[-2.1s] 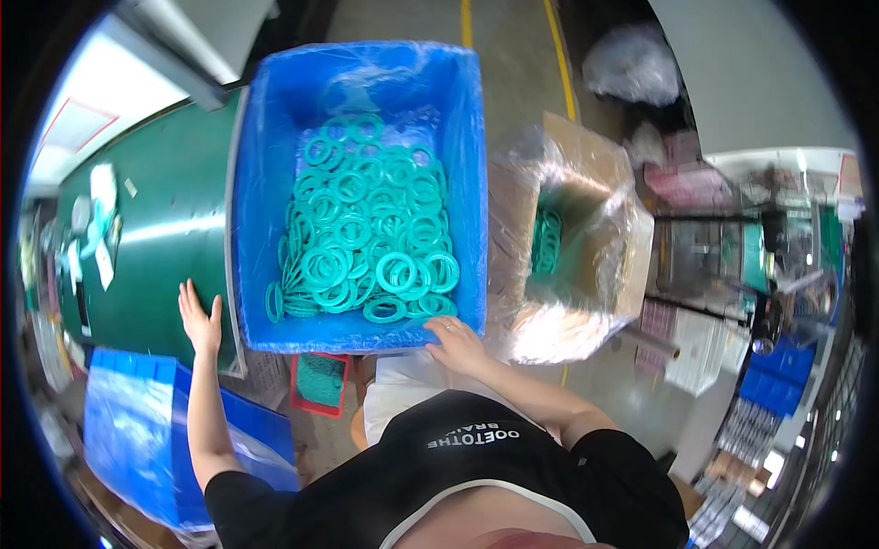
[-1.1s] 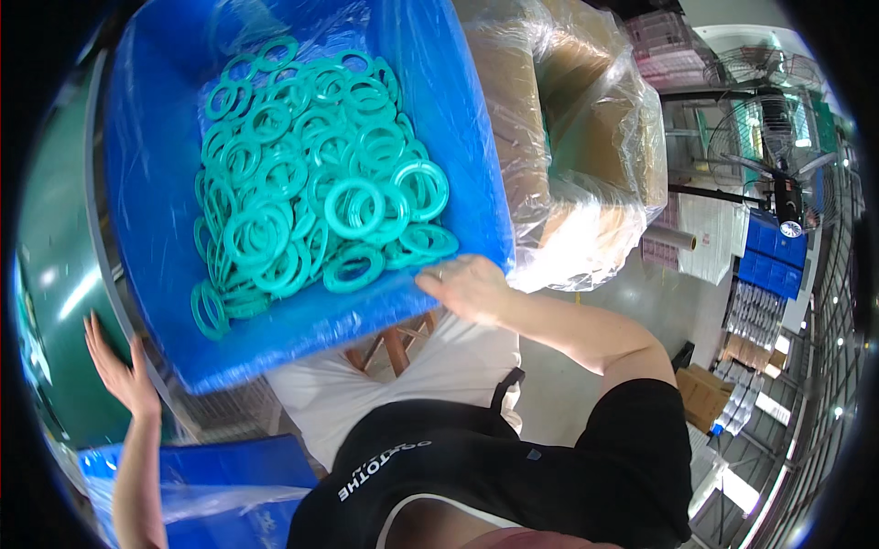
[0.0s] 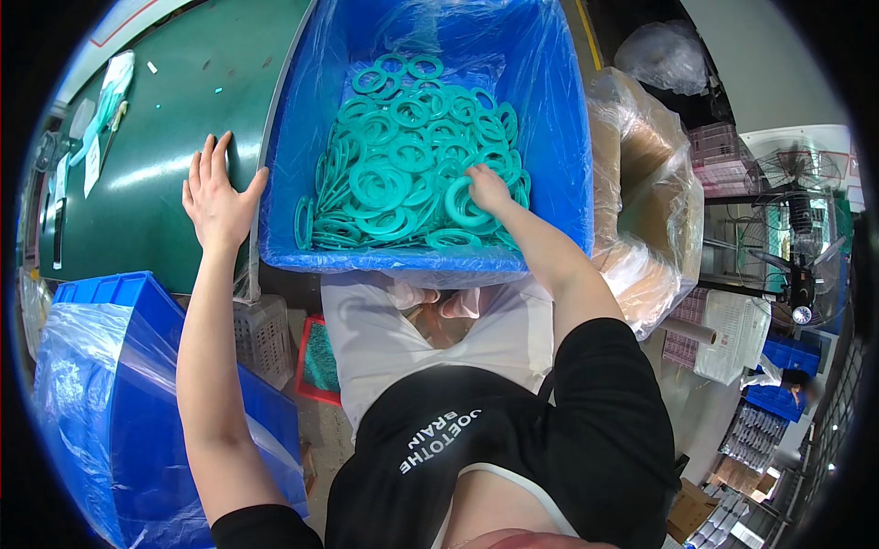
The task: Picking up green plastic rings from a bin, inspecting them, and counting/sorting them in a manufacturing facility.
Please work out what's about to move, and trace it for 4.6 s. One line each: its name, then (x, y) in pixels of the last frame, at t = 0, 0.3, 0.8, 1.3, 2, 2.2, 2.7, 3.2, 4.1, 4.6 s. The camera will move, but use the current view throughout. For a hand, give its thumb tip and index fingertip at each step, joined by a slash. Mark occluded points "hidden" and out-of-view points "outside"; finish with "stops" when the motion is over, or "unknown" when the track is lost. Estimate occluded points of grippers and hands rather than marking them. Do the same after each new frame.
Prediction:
bunch of green plastic rings: (470, 200) (480, 213) (477, 219) (493, 193) (480, 204) (487, 200) (517, 152) (536, 340) (500, 380) (519, 327)
green plastic ring: hidden hidden hidden hidden hidden hidden hidden (495, 319) (447, 340) (431, 340)
right hand: (471, 184)/(469, 171) (494, 201)/(488, 189) (480, 212)/(485, 201) (477, 215)/(485, 199) (471, 238)/(475, 222) (471, 228)/(475, 209) (535, 153)/(527, 150) (579, 346)/(544, 317) (539, 383)/(498, 358) (551, 328)/(531, 312)

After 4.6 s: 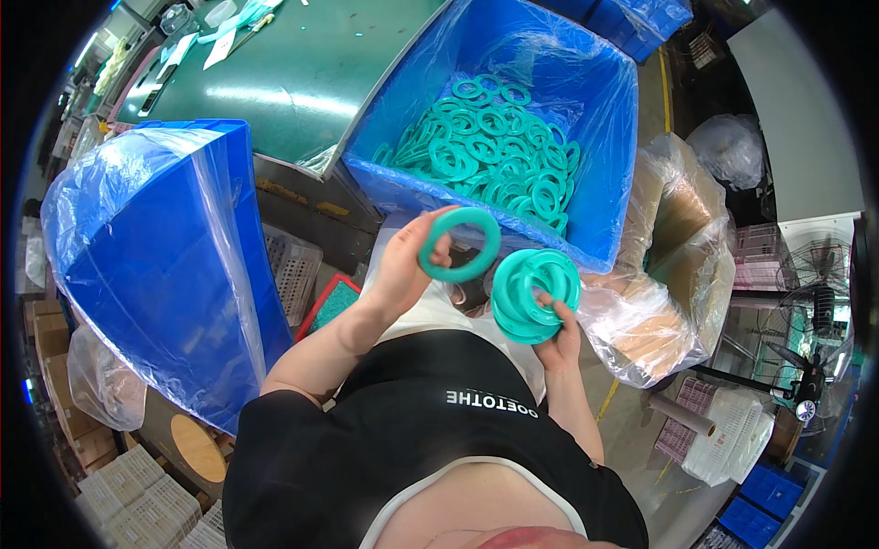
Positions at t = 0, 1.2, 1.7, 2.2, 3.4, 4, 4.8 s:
bunch of green plastic rings: (534, 295) (504, 305) (505, 309) (509, 310) (522, 297) (520, 320) (621, 286)
green plastic ring: hidden hidden hidden hidden hidden (497, 323) (688, 266)
left hand: (426, 217)/(441, 236) (489, 274)/(483, 299) (482, 298)/(474, 303) (493, 290)/(477, 285) (498, 292)/(498, 285) (504, 300)/(495, 307) (503, 261)/(506, 279)
right hand: (564, 302)/(549, 288) (507, 311)/(513, 281) (501, 320)/(505, 288) (510, 325)/(515, 286) (536, 311)/(531, 293) (520, 340)/(525, 291) (659, 300)/(647, 287)

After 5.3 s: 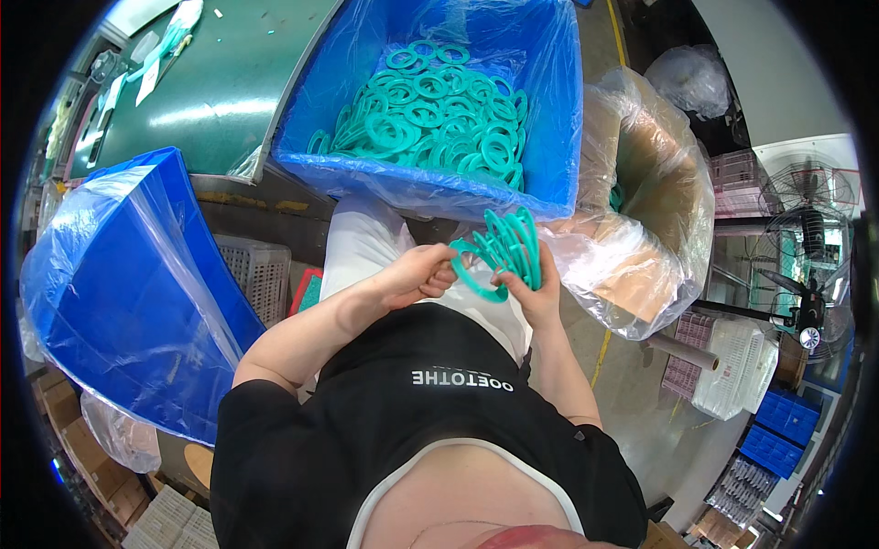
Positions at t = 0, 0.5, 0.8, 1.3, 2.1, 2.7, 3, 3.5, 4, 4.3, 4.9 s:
bunch of green plastic rings: (508, 250) (489, 269) (478, 273) (567, 236) (499, 253) (497, 249) (499, 251) (503, 256) (576, 244) (570, 245) (487, 264)
green plastic ring: (478, 270) (473, 283) (464, 286) (623, 209) hidden hidden hidden hidden hidden hidden hidden
green plastic ring: hidden hidden hidden hidden hidden (458, 279) (480, 303) (470, 298) (581, 237) hidden hidden
left hand: (455, 248)/(459, 266) (446, 261)/(460, 272) (447, 269)/(440, 271) (418, 212)/(424, 226) (454, 262)/(460, 266) (427, 227)/(453, 260) (464, 291)/(463, 300) (455, 271)/(448, 262) (442, 230)/(439, 250) (452, 257)/(449, 274) (457, 259)/(450, 240)
right hand: (499, 279)/(516, 239) (494, 280)/(500, 252) (487, 273)/(489, 257) (589, 238)/(573, 228) (539, 253)/(518, 246) (492, 267)/(503, 237) (494, 275)/(502, 245) (495, 277)/(507, 248) (592, 251)/(590, 238) (598, 248)/(588, 245) (507, 258)/(495, 257)

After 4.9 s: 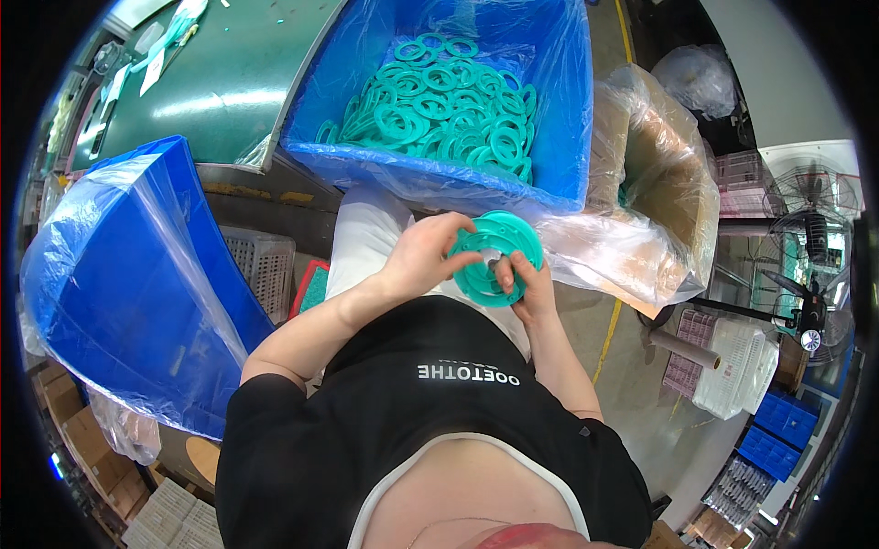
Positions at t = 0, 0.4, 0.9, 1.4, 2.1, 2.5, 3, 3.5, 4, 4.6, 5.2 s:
bunch of green plastic rings: (499, 255) (490, 256) (500, 256) (523, 245) (528, 235) (516, 245) (551, 229) (518, 246) (505, 247) (488, 255) (623, 222)
green plastic ring: hidden (479, 278) (478, 282) (493, 261) hidden hidden hidden hidden hidden hidden hidden
green plastic ring: hidden hidden hidden hidden hidden (489, 246) (567, 197) hidden hidden hidden hidden
green plastic ring: hidden hidden hidden hidden hidden hidden hidden hidden (480, 255) (466, 267) (642, 222)
left hand: (468, 250)/(462, 231) (460, 270)/(450, 267) (460, 260)/(460, 274) (443, 215)/(437, 219) (474, 245)/(484, 252) (468, 247)/(472, 250) (422, 198)/(433, 215) (476, 239)/(480, 238) (466, 246)/(453, 249) (447, 240)/(443, 245) (466, 250)/(475, 256)
right hand: (519, 250)/(506, 248) (521, 244)/(494, 243) (502, 266)/(506, 240) (525, 250)/(531, 233) (554, 234)/(545, 240) (520, 246)/(519, 240) (576, 230)/(566, 226) (569, 232)/(529, 241) (524, 236)/(500, 244) (495, 251)/(483, 257) (642, 229)/(630, 221)

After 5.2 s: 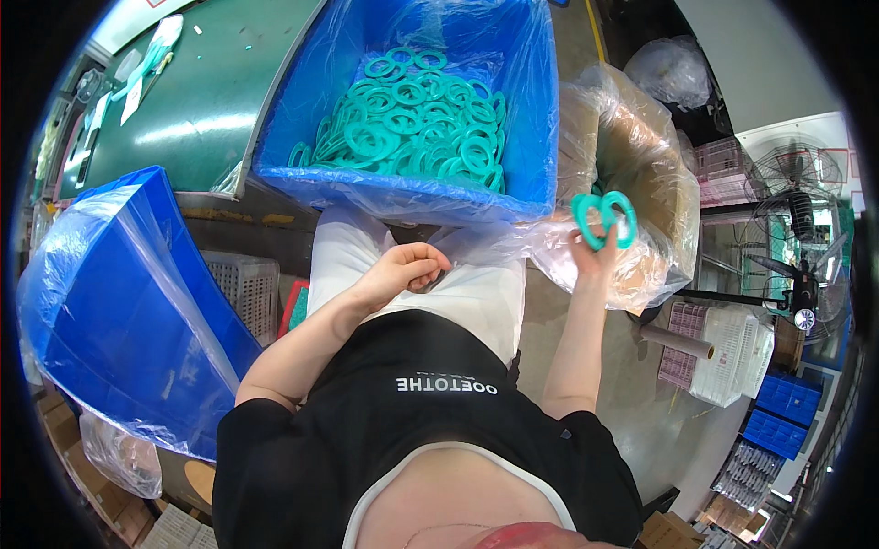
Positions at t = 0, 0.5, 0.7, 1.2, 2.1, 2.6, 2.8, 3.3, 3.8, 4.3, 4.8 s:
bunch of green plastic rings: (599, 221) (482, 231) (457, 249) (525, 227) (583, 229) (489, 246) (467, 258) (452, 249) hidden hidden hidden
green plastic ring: hidden hidden hidden (448, 237) (638, 184) hidden hidden hidden hidden hidden hidden
left hand: (436, 263)/(445, 268) (436, 236)/(457, 247) (441, 245)/(448, 257) (418, 248)/(430, 251) (402, 213)/(412, 220) (436, 231)/(448, 242) (436, 243)/(442, 258) (346, 247)/(357, 254) (265, 323)/(264, 319) (270, 102)/(255, 67) (275, 92)/(271, 52)
right hand: (619, 227)/(605, 220) (457, 268)/(476, 247) (434, 293)/(454, 267) (528, 231)/(519, 231) (618, 232)/(599, 226) (541, 228)/(514, 248) (513, 236)/(489, 261) (503, 231)/(475, 258) (644, 178)/(662, 178) (455, 150)/(451, 135) (447, 168)/(428, 133)

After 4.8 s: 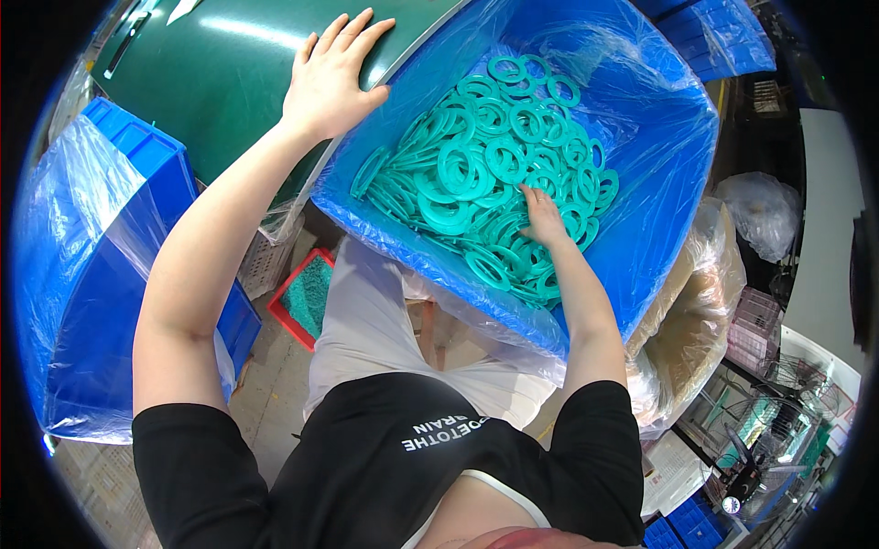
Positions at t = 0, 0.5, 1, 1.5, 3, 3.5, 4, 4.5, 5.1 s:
bunch of green plastic rings: (519, 226) (503, 227) (542, 202) (505, 364) (599, 417) (500, 396) (542, 430) (495, 432) (493, 431)
green plastic ring: hidden hidden hidden hidden hidden (496, 392) (492, 383) (463, 412) (458, 410)
left hand: (379, 81)/(397, 19) (379, 80)/(398, 18) (381, 79)/(395, 18) (487, 317)/(493, 316) (462, 363)/(464, 377) (479, 396)/(485, 402) (463, 379)/(466, 378) (478, 395)/(472, 395) (476, 404)/(472, 394)
right hand: (526, 232)/(527, 185) (511, 235)/(506, 201) (556, 207)/(565, 178) (529, 363)/(547, 345) (611, 402)/(611, 394) (514, 392)/(526, 375) (545, 410)/(549, 392) (489, 416)/(488, 408) (490, 416)/(488, 409)

